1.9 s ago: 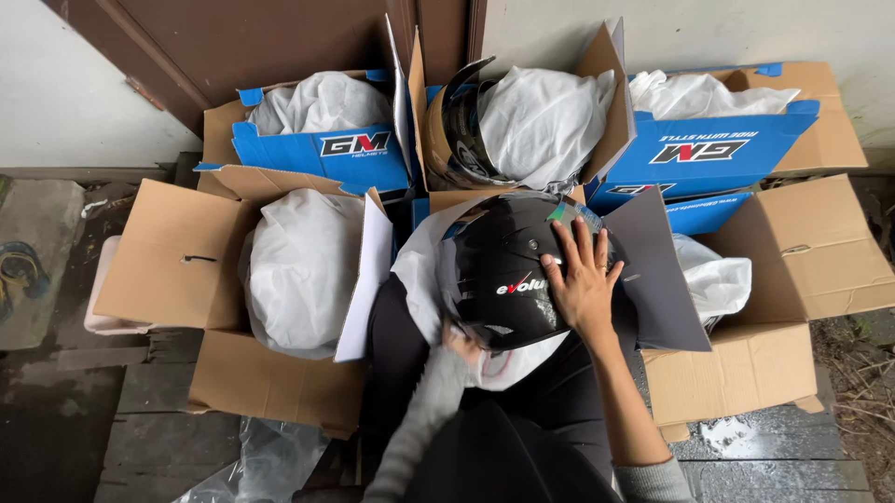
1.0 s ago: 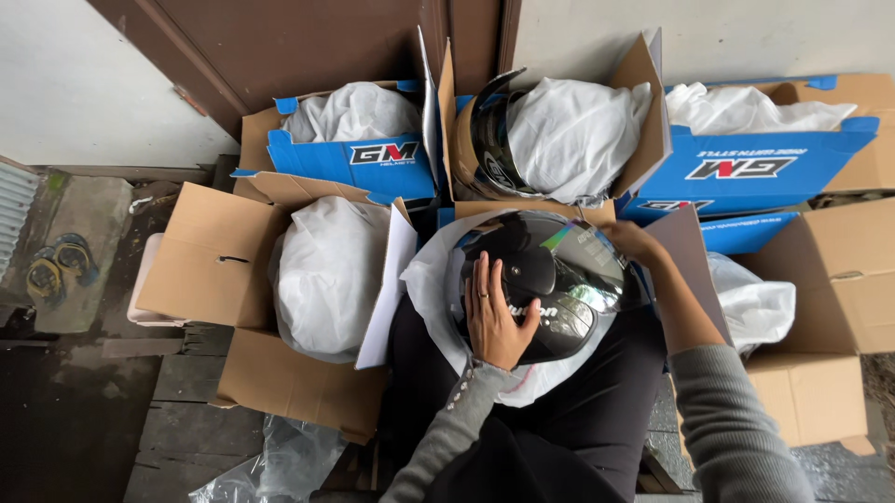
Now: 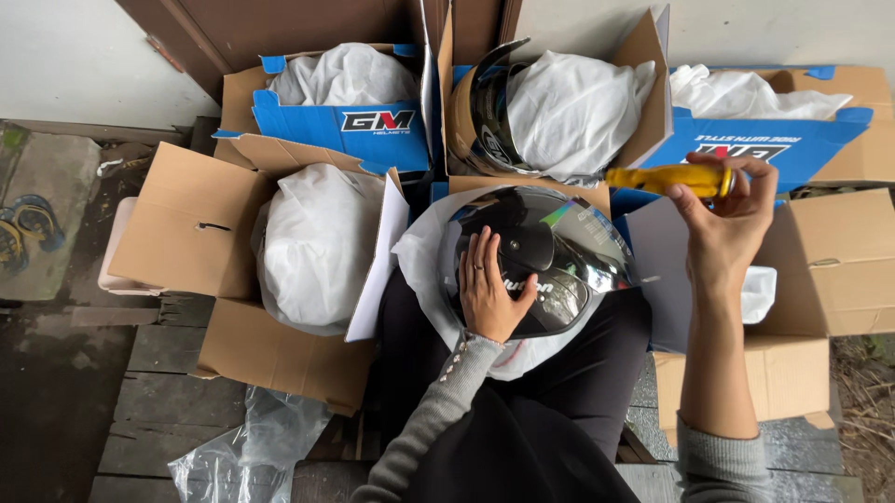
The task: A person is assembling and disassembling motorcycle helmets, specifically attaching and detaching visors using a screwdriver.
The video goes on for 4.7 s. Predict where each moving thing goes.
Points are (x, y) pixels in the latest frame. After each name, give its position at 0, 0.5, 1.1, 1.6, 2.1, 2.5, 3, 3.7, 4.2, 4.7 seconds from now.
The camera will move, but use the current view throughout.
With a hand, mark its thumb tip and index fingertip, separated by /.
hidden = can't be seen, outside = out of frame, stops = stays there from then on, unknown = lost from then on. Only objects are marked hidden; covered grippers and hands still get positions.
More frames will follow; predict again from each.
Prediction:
yellow-handled screwdriver: (646, 179) (540, 243) (523, 251) (519, 247) (517, 250) (521, 248) (519, 243) (520, 248) (519, 241) (521, 237)
right hand: (671, 187)/(726, 169) (532, 252)/(549, 211) (523, 259)/(522, 233) (510, 222)/(531, 217) (495, 220)/(524, 213) (518, 241)/(519, 224) (512, 235)/(518, 209) (511, 249)/(512, 232) (515, 232)/(517, 214) (510, 207)/(530, 195)

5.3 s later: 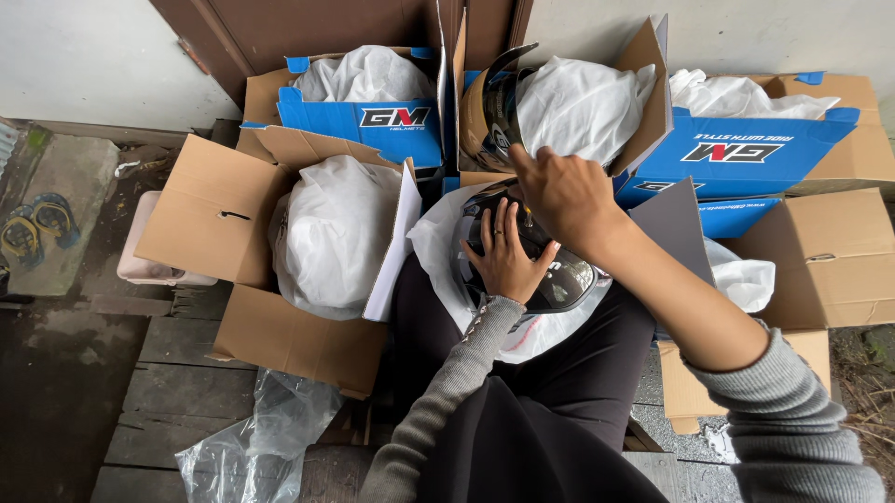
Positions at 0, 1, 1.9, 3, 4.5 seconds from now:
right hand: (518, 193)/(527, 171) (533, 180)/(558, 165) (525, 217)/(521, 192) (526, 181)/(554, 170) (502, 194)/(548, 168)

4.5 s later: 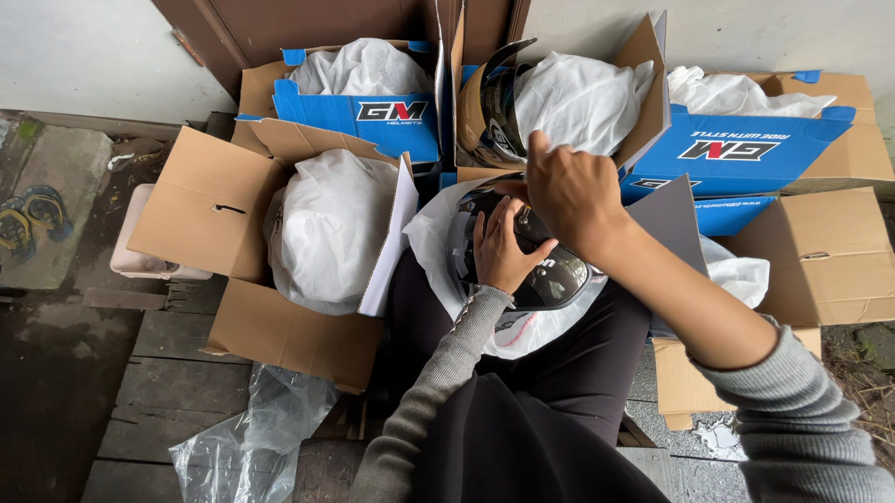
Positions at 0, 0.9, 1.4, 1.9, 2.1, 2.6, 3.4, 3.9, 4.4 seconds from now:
yellow-handled screwdriver: hidden hidden hidden hidden (533, 205) (531, 199) (527, 190) (526, 188) (528, 182)
left hand: (556, 246)/(518, 200) (556, 244)/(519, 202) (537, 228)/(531, 208) (533, 215)/(533, 210) (531, 215)/(528, 211) (533, 214)/(536, 202) (535, 204)/(528, 207) stops
right hand: (500, 190)/(546, 164) (519, 204)/(536, 174) (541, 190)/(544, 157) (522, 198)/(528, 175) (545, 179)/(549, 160) (528, 195)/(531, 170) (520, 203)/(524, 165) (524, 202)/(520, 166) (526, 191)/(527, 158)

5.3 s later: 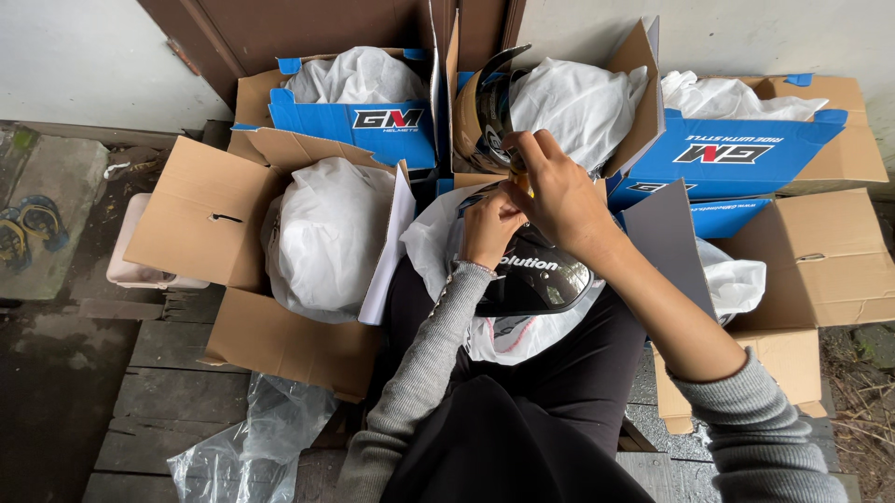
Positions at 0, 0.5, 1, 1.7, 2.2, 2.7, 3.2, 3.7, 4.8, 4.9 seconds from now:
yellow-handled screwdriver: (522, 182) (523, 185) (519, 179) (543, 185) (616, 255) (607, 255) (600, 248) (600, 238) (562, 216) (563, 216)
left hand: (537, 210)/(524, 209) (530, 211)/(522, 213) (523, 207)/(516, 214) (537, 239)/(525, 213) (534, 243)/(503, 201) (542, 256)/(504, 202) (540, 254)/(505, 206) (546, 254)/(509, 208) (564, 253)/(517, 191) (568, 261)/(515, 197)
right hand: (513, 192)/(508, 148) (517, 196)/(510, 160) (512, 193)/(515, 147) (528, 191)/(535, 154) (534, 225)/(537, 216) (533, 228)/(531, 226) (524, 234)/(527, 221) (521, 233)/(523, 221) (535, 231)/(538, 205) (538, 232)/(542, 208)

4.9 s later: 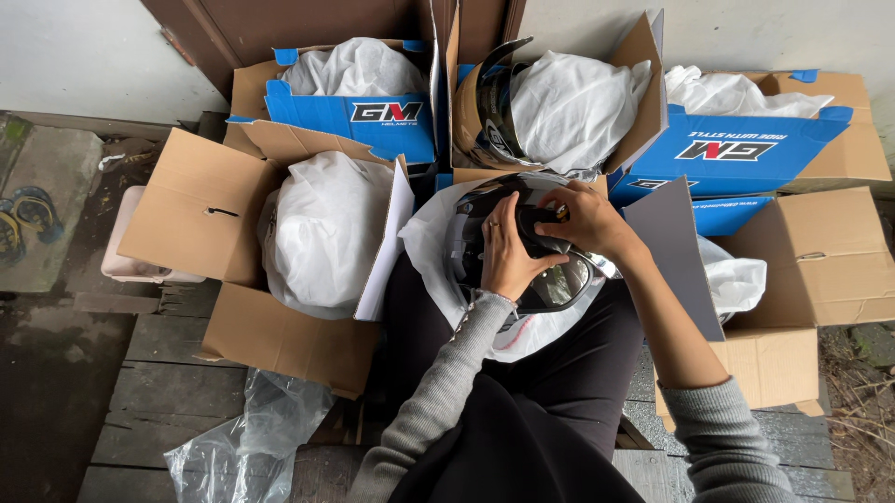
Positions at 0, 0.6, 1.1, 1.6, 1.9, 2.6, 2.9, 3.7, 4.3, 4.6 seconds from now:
yellow-handled screwdriver: (565, 212) (560, 213) (564, 225) (595, 244) (575, 228) (577, 196) (550, 206) (544, 204) (547, 194) (575, 176)
left hand: (569, 259)/(516, 193) (529, 220)/(525, 205) (532, 217)/(523, 211) (525, 214)/(518, 211) stops
right hand: (539, 229)/(544, 205) (533, 230)/(532, 201) (541, 248)/(539, 204) (540, 247)/(541, 216) (535, 235)/(542, 212) (602, 152)/(586, 171) (530, 182)/(536, 175) (543, 202)/(549, 182) (566, 197)/(551, 174) (599, 166)/(597, 127)

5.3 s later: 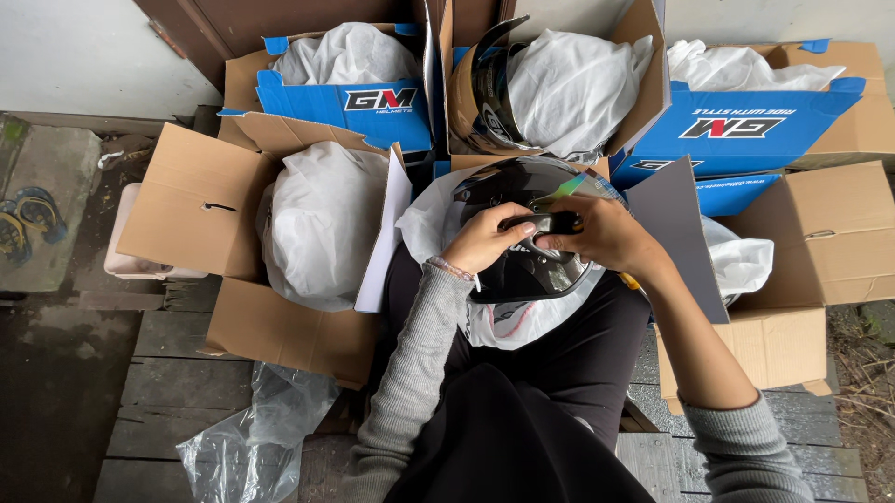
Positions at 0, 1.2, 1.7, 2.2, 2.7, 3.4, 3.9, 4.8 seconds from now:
black motorcycle helmet with visor: (531, 229) (521, 189) (514, 183) (512, 185) (515, 189) (490, 152) (510, 199) (503, 190)
yellow-handled screwdriver: (629, 279) hidden (601, 301) (589, 316) (575, 333) (553, 320) (583, 305) hidden
black visor side cover plate: (543, 225) (580, 277) hidden hidden hidden hidden hidden hidden
left hand: (533, 225)/(534, 216) (527, 195)/(521, 143) (505, 180)/(493, 133) (508, 194)/(515, 176) (530, 271)/(531, 231) (527, 201)/(513, 183) (459, 194)/(467, 195) (540, 206)/(528, 158)
right hand: (538, 241)/(549, 213) (584, 285)/(597, 278) (548, 272)/(550, 266) (546, 267)/(552, 260) (544, 271)/(547, 255) (531, 257)/(546, 226) (573, 232)/(580, 195) (568, 224)/(565, 186)

